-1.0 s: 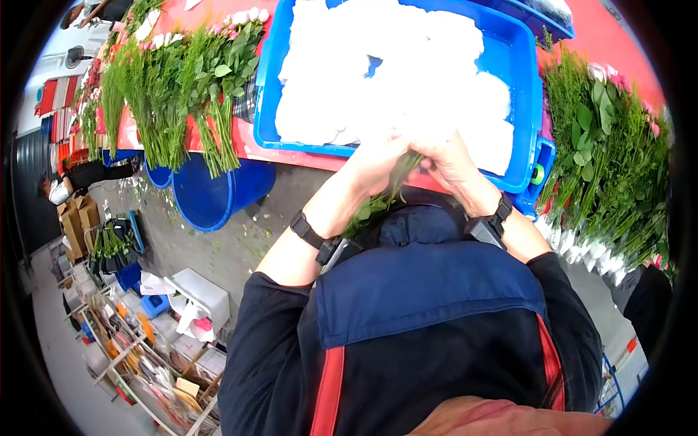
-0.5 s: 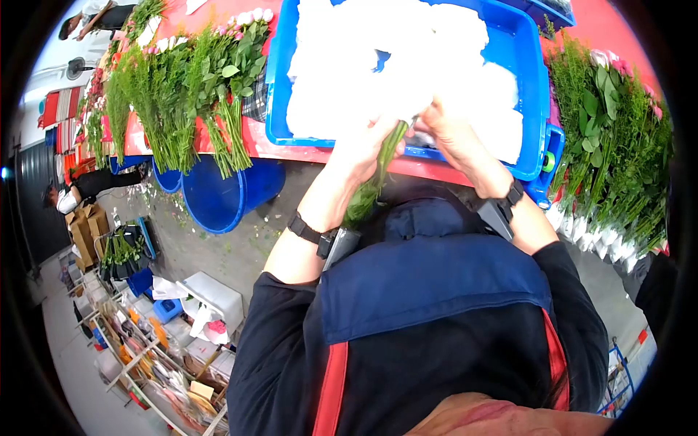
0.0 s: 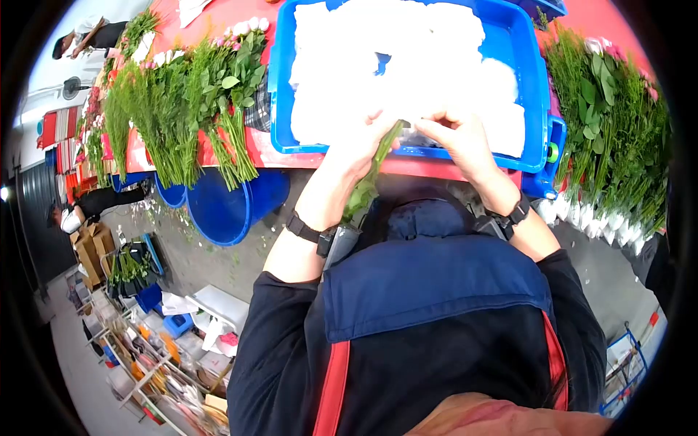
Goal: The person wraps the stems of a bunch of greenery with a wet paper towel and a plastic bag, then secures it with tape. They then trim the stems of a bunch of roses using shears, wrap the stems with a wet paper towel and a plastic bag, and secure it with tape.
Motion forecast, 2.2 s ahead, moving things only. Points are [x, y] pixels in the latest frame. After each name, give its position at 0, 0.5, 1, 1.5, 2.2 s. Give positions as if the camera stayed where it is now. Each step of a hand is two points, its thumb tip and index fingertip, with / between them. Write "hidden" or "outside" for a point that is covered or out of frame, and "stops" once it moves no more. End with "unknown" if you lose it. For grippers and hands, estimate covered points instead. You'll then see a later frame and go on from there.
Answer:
bunch of green stems: [369, 181] [354, 183] [344, 182] [351, 181] [362, 181]
wet white paper towel: hidden hidden [392, 110] [417, 117] [412, 116]
left hand: [395, 110]/[398, 113] [385, 117]/[393, 121] [371, 114]/[380, 122] [379, 120]/[382, 122] [396, 130]/[391, 127]
right hand: [422, 126]/[423, 126] [436, 145]/[432, 123] [400, 91]/[391, 93] [451, 113]/[449, 111] [437, 106]/[435, 112]

